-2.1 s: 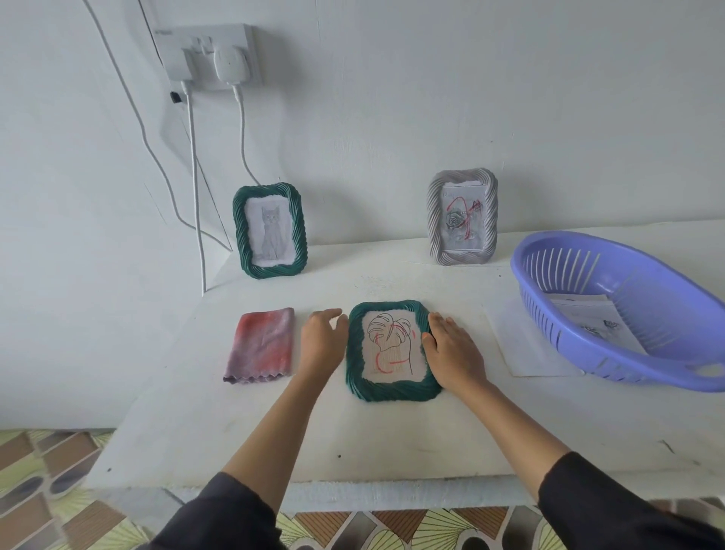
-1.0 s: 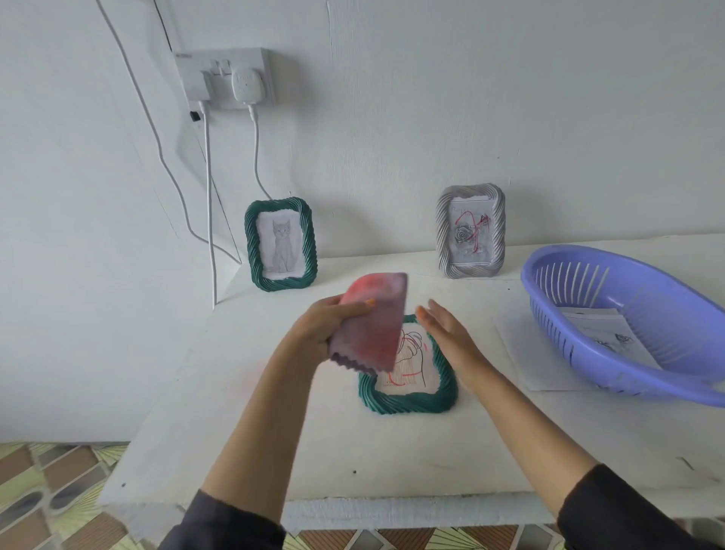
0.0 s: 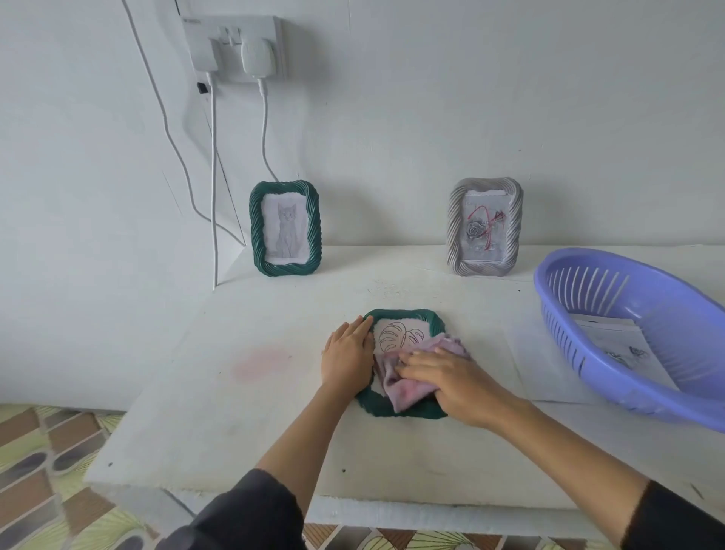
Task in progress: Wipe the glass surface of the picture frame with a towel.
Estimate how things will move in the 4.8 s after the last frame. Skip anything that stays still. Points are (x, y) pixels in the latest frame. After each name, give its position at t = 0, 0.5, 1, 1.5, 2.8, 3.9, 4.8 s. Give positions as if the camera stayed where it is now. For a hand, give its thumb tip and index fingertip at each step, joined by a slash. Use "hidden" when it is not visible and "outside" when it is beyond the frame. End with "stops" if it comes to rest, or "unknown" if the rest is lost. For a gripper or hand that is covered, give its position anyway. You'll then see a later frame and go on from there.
pink towel: (415, 372) (424, 374) (433, 355) (434, 349) (427, 319) (263, 342) (270, 341)
left hand: (366, 332)/(368, 313) (367, 331)/(368, 312) (368, 331)/(369, 311) (369, 332)/(368, 312) (404, 284)/(433, 316) (305, 332)/(283, 316) (302, 326)/(287, 310)
right hand: (438, 372)/(390, 356) (450, 364)/(400, 361) (455, 343)/(416, 342) (455, 340)/(415, 339) (425, 314)/(421, 301) (443, 344)/(454, 320) (445, 344)/(454, 324)

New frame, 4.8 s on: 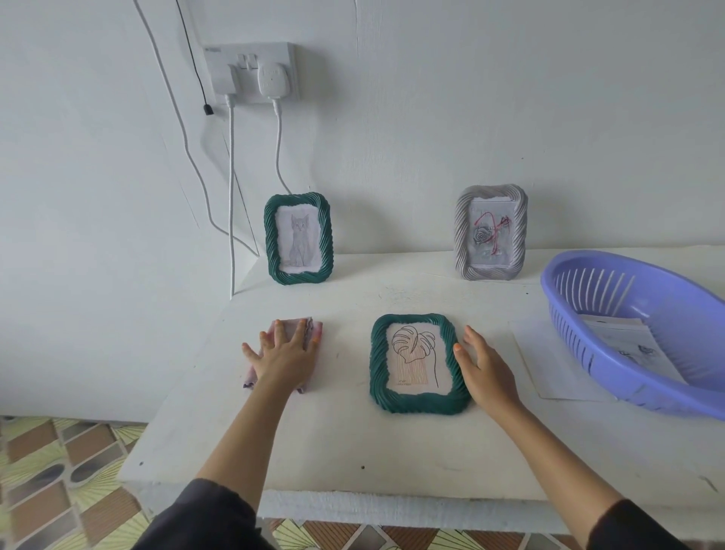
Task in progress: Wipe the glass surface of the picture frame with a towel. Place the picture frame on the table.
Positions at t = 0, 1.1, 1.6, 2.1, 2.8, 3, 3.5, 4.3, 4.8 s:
green frame with leaf drawing: (418, 363) (425, 363) (424, 307) (393, 223) (388, 230) stops
left hand: (318, 331)/(303, 316) (390, 351)/(370, 348) (387, 311)/(380, 291) (368, 237)/(364, 220) (366, 244)/(360, 228) (365, 243)/(360, 228) (364, 257)/(362, 252) (361, 251)/(350, 241) (456, 228)/(449, 200)
right hand: (456, 345)/(465, 326) (444, 358)/(471, 369) (439, 311)/(438, 306) (410, 234)/(409, 227) (405, 241)/(411, 236) (404, 241)/(410, 237) (412, 263)/(413, 244) (420, 278)/(433, 268) (516, 205)/(522, 180)

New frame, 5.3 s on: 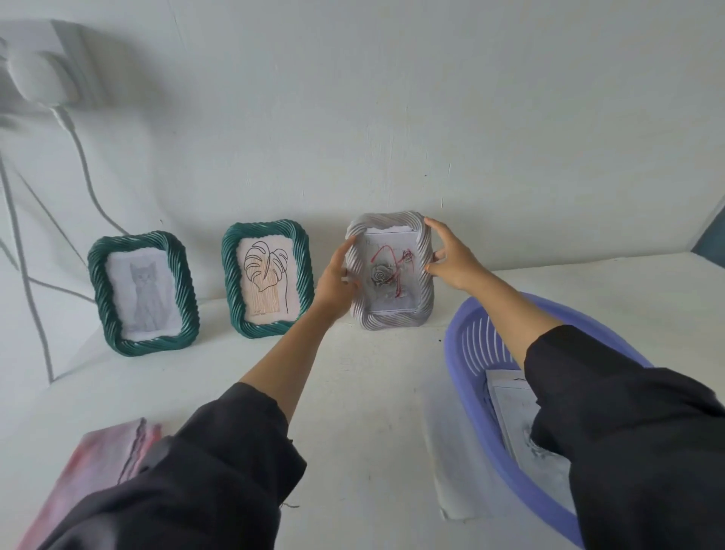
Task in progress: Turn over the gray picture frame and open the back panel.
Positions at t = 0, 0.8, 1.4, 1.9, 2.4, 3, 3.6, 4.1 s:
gray picture frame: (390, 270) (310, 323) (312, 405) (310, 448) (320, 458) (323, 458) (314, 459) (311, 458)
brown cardboard back panel: hidden hidden (339, 440) (299, 474) (309, 475) (314, 467) (308, 466) (303, 478)
paper with rose drawing: (390, 271) (307, 325) hidden hidden hidden hidden hidden hidden
left hand: (350, 284)/(357, 239) (243, 343)/(254, 289) (258, 366)/(272, 352) (250, 436)/(258, 447) (248, 424)/(244, 415) (263, 412)/(266, 405) (268, 399)/(265, 402) (268, 499)/(262, 489)
right hand: (426, 265)/(423, 219) (349, 335)/(342, 299) (285, 375)/(289, 373) (292, 437)/(292, 411) (305, 463)/(306, 437) (340, 397)/(341, 402) (340, 391)/(337, 396) (356, 476)/(348, 472)

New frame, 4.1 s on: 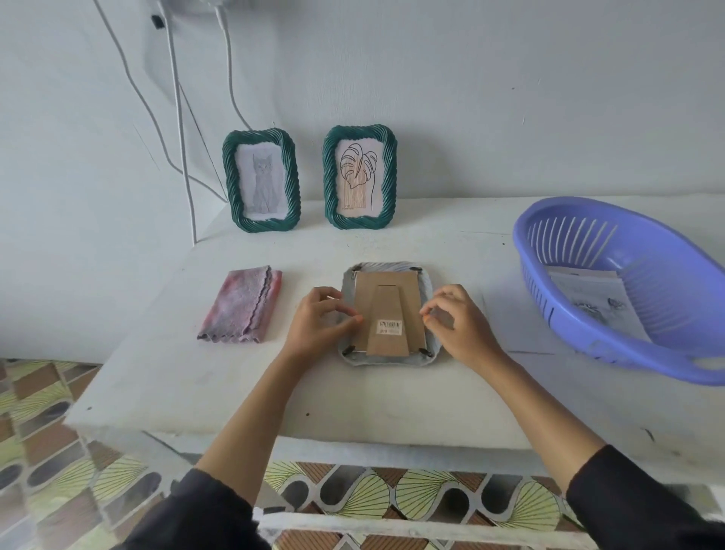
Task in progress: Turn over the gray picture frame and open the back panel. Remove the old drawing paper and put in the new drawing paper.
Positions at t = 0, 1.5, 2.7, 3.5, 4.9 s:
brown cardboard back panel: (389, 313) (390, 313) (304, 302) (305, 313) (305, 313)
paper with rose drawing: hidden hidden (389, 313) (391, 313) (512, 306)
purple plastic basket: (623, 287) (623, 287) (623, 287) (623, 287) (650, 282)
left hand: (365, 319)/(360, 313) (352, 302)/(353, 302) (270, 289)/(282, 279) (370, 308)/(352, 305) (487, 300)/(478, 285)
right hand: (428, 318)/(422, 316) (415, 311)/(419, 293) (417, 314)/(417, 293) (415, 316)/(417, 294) (562, 279)/(575, 262)

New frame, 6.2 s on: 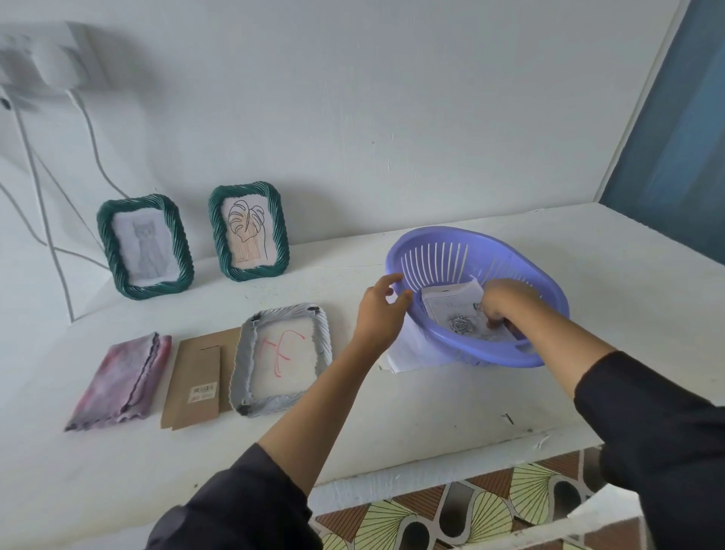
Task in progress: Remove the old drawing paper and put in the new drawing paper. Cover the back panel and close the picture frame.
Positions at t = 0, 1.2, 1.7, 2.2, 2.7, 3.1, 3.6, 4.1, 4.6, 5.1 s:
brown cardboard back panel: (202, 378) (202, 378) (202, 378) (202, 378) (214, 365) (214, 373) (208, 322) (291, 349) stops
white paper with pencil sketch: (462, 314) (235, 377) (231, 372) (226, 370) (218, 374) (207, 375) (165, 396) stops
left hand: (408, 289)/(403, 272) (247, 347)/(242, 342) (260, 359)/(253, 340) (257, 354)/(254, 339) (213, 372)/(181, 361) (213, 378)/(176, 354) (194, 317)/(169, 295) (282, 340)/(257, 330) (282, 340)/(258, 331) (282, 340)/(263, 335)
right hand: (493, 323)/(499, 321) (316, 347)/(319, 332) (303, 364)/(305, 343) (302, 357)/(306, 338) (303, 357)/(308, 336) (303, 356)/(307, 336) (301, 328)/(307, 306) (308, 340)/(300, 329) (311, 341)/(297, 337) (313, 339)/(317, 339)

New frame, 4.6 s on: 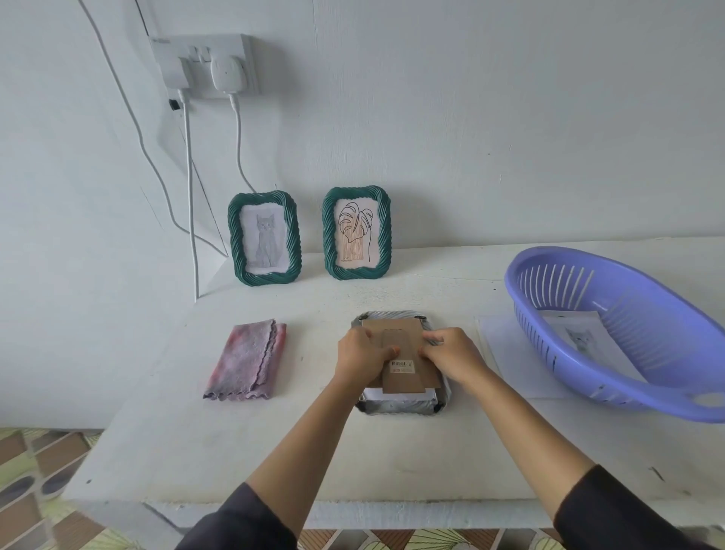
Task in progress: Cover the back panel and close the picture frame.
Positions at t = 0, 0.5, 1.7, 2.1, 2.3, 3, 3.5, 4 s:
left hand: (395, 344)/(368, 331) (396, 345)/(372, 336) (376, 338)/(357, 341) (362, 384)/(359, 378) (363, 384)/(362, 383) (368, 405)/(371, 396) (372, 401)/(369, 396) (369, 397)/(365, 397)
right hand: (423, 350)/(407, 343) (424, 348)/(424, 347) (431, 332)/(430, 341) (422, 377)/(436, 377) (426, 377)/(441, 392) (430, 407)/(426, 396) (427, 401)/(423, 394) (434, 400)/(449, 413)

